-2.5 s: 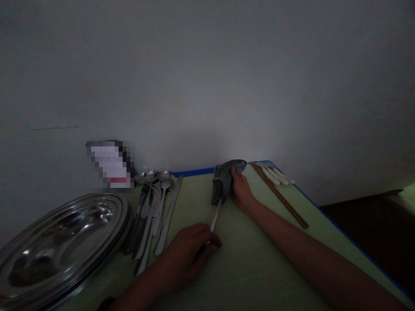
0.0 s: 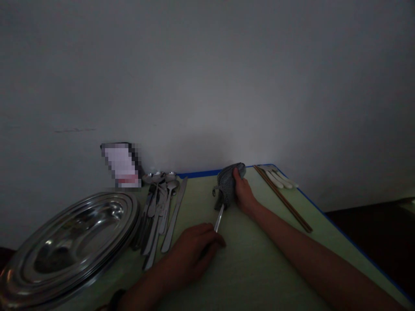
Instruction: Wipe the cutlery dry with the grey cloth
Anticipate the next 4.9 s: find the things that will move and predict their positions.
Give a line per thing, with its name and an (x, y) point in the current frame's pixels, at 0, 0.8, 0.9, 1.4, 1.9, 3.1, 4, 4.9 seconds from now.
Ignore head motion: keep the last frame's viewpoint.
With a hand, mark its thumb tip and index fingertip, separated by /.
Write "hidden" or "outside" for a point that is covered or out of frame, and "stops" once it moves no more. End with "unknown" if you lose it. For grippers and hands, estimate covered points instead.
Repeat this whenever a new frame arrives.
grey cloth: (227, 184) (223, 188) (224, 188) (228, 189) (216, 196) (225, 186) (209, 209) (218, 188)
long steel spoon: (222, 209) (218, 210) (219, 212) (227, 212) (217, 201) (218, 206) (211, 191) (217, 210)
left hand: (216, 244)/(226, 249) (211, 249)/(220, 252) (212, 250)/(221, 252) (222, 256)/(230, 257) (210, 233)/(222, 232) (212, 233)/(220, 238) (204, 219)/(207, 224) (216, 236)/(210, 250)
right hand: (235, 169)/(226, 175) (226, 175)/(223, 177) (229, 172)/(223, 178) (237, 170)/(227, 179) (220, 181)/(216, 186) (229, 173)/(226, 177) (206, 199)/(204, 202) (222, 177)/(220, 179)

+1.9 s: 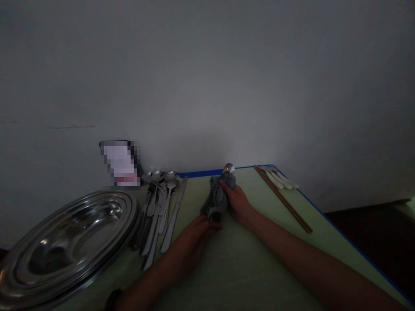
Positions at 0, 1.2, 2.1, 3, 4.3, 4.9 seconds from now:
grey cloth: (217, 196) (225, 187) (210, 209) (219, 188) (216, 188) (216, 190)
long steel spoon: (218, 201) (219, 206) (211, 191) (218, 210) (209, 202) (208, 204)
left hand: (211, 233)/(223, 233) (213, 233)/(220, 239) (205, 219)/(208, 224) (216, 236)/(210, 250) (211, 212)/(210, 208) (209, 216)/(210, 210)
right hand: (221, 181)/(217, 186) (230, 173)/(227, 177) (207, 199)/(205, 202) (223, 177)/(220, 179) (218, 176)/(216, 177) (216, 177)/(215, 179)

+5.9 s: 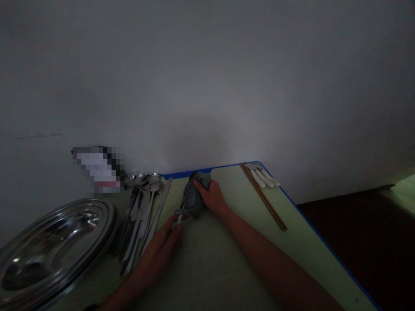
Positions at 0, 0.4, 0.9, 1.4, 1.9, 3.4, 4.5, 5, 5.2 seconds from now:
grey cloth: (194, 194) (195, 195) (197, 197) (200, 191) (201, 189) (200, 194) (192, 200) (209, 185) (206, 188)
long steel spoon: (185, 208) (186, 210) (188, 212) (191, 210) (191, 208) (191, 211) (190, 209) (200, 214) (196, 212)
left hand: (182, 225)/(186, 216) (182, 226)/(184, 218) (183, 226)/(187, 218) (185, 225)/(191, 218) (186, 227)/(192, 221) (185, 227)/(192, 221) (190, 231)/(192, 234) (196, 253)/(196, 258) (193, 241)/(195, 251)
right hand: (196, 181)/(197, 185) (197, 182)/(198, 185) (199, 184)/(199, 186) (205, 179)/(203, 177) (202, 181)/(201, 177) (198, 183)/(199, 181) (197, 185)/(193, 186) (213, 171)/(210, 173) (208, 173)/(205, 175)

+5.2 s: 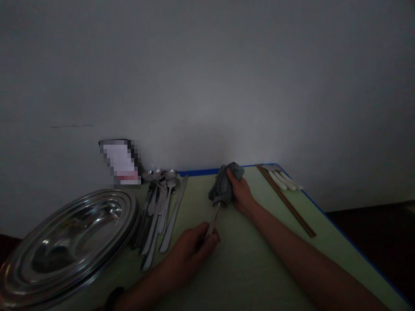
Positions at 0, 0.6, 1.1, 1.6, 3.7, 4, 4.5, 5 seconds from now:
grey cloth: (224, 184) (224, 182) (221, 186) (227, 183) hidden (215, 198) (229, 184) (231, 183)
left hand: (217, 236)/(217, 247) (217, 235)/(220, 241) (215, 231)/(217, 241) (221, 249)/(212, 264) (216, 235)/(209, 258) (215, 229)/(209, 253) (216, 235)/(207, 259) (216, 235)/(208, 257)
right hand: (228, 169)/(223, 172) (227, 170)/(224, 171) (220, 176)/(219, 174) (236, 166)/(227, 171) unknown

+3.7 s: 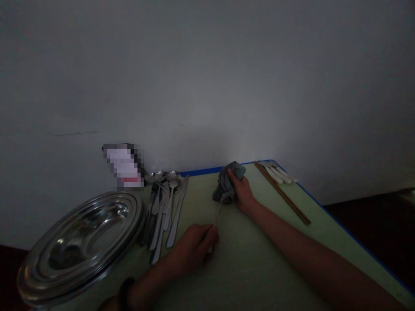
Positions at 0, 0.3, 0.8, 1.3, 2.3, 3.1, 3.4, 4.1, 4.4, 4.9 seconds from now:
grey cloth: hidden (216, 195) (228, 182) (230, 180) (218, 195) (217, 215) (227, 220) (255, 195) (224, 215) (228, 222)
long steel spoon: (220, 208) (215, 208) (220, 207) (222, 205) (219, 200) (198, 200) (199, 209) (188, 203) (199, 207) (226, 175)
left hand: (219, 228)/(213, 250) (217, 222)/(213, 245) (218, 228)/(212, 250) (218, 228)/(212, 249) (218, 229)/(221, 242) (197, 203)/(203, 205) (194, 200)/(205, 206) (174, 199)/(188, 202) (187, 201)/(198, 208) (214, 216)/(217, 209)

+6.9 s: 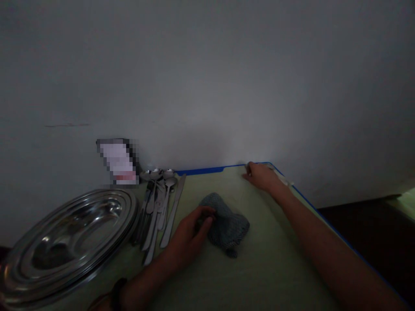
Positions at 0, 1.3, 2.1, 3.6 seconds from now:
grey cloth: (226, 224) (226, 224) (226, 224) (215, 197)
small steel spoon: hidden hidden (166, 196) (200, 195)
left hand: (211, 220)/(216, 214) (174, 209)/(174, 207) (169, 204)/(172, 196) (195, 202)/(197, 203)
right hand: (244, 175)/(248, 174) (207, 194)/(212, 195) (209, 191)/(212, 193) (223, 174)/(223, 182)

